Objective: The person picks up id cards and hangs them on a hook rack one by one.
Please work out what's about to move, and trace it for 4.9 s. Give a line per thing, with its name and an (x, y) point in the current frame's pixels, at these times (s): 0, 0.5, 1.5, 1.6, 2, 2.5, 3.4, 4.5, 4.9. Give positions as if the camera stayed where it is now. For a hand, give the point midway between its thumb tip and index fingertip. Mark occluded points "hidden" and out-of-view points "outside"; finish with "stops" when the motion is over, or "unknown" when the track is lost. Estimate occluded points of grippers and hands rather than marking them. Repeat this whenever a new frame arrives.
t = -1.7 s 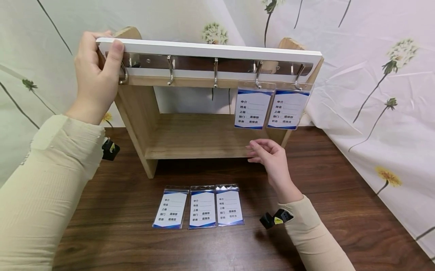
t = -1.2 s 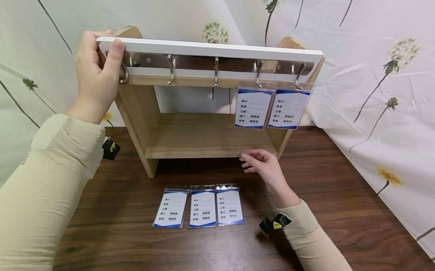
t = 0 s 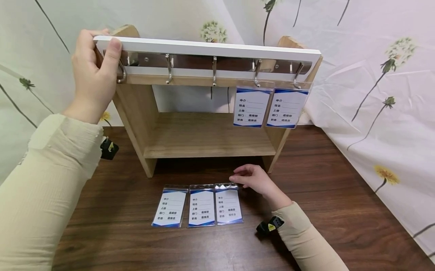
blue and white ID card: (228, 204) (228, 204) (228, 204) (228, 204) (228, 204) (228, 205) (229, 205) (229, 196) (230, 188)
right hand: (224, 175) (223, 180) (222, 187) (221, 188) (220, 191) (220, 194) (222, 192) (224, 179) (225, 169)

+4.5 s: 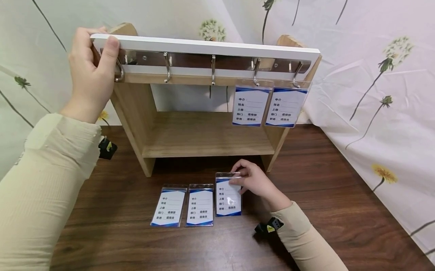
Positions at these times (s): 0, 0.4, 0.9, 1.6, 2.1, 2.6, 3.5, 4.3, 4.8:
blue and white ID card: (228, 195) (229, 188) (225, 174) (221, 149) (220, 121) (215, 108) stops
right hand: (222, 178) (224, 168) (222, 161) (220, 131) (222, 100) (213, 85) (210, 83) stops

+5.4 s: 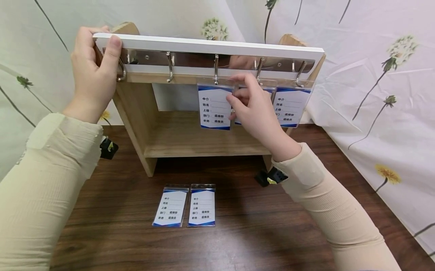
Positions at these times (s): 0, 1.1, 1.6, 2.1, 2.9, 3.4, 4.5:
right hand: (219, 89) (233, 125) (227, 144) (219, 155) (207, 171) (201, 185) (201, 193)

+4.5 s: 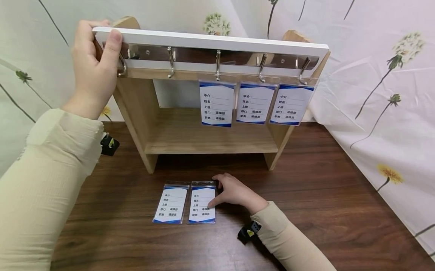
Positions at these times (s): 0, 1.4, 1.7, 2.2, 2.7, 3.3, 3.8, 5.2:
blue and white ID card: (203, 203) (203, 204) (204, 200) (204, 198) (203, 198) (201, 194) (199, 188) (183, 145)
right hand: (201, 190) (203, 191) (205, 187) (201, 183) (200, 186) (197, 179) (193, 171) (176, 123)

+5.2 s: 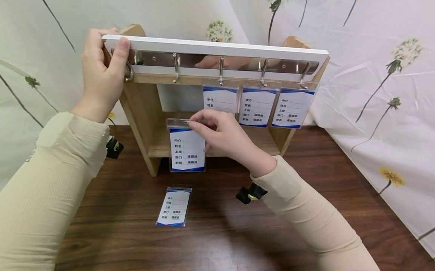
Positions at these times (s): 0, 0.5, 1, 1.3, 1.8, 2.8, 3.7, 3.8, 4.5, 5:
blue and white ID card: (187, 147) (181, 126) (177, 112) (176, 108) (177, 109) (180, 105) stops
left hand: (114, 41) (114, 42) (114, 41) (115, 41) (114, 41) (114, 40) (113, 41) (113, 41) (108, 36) (110, 33)
right hand: (180, 126) (174, 103) (172, 88) (172, 85) (172, 83) (175, 80) (184, 83) (186, 85) (193, 124) (186, 154)

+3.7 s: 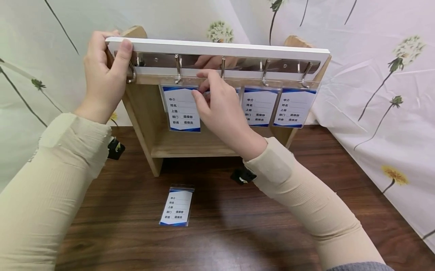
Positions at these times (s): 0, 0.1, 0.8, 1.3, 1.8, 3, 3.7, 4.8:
left hand: (117, 44) (117, 43) (112, 38) (114, 35) (115, 37) (116, 37) (115, 36) (114, 40)
right hand: (186, 83) (188, 86) (196, 124) (189, 153) (185, 169) (179, 188) (176, 193) (179, 199)

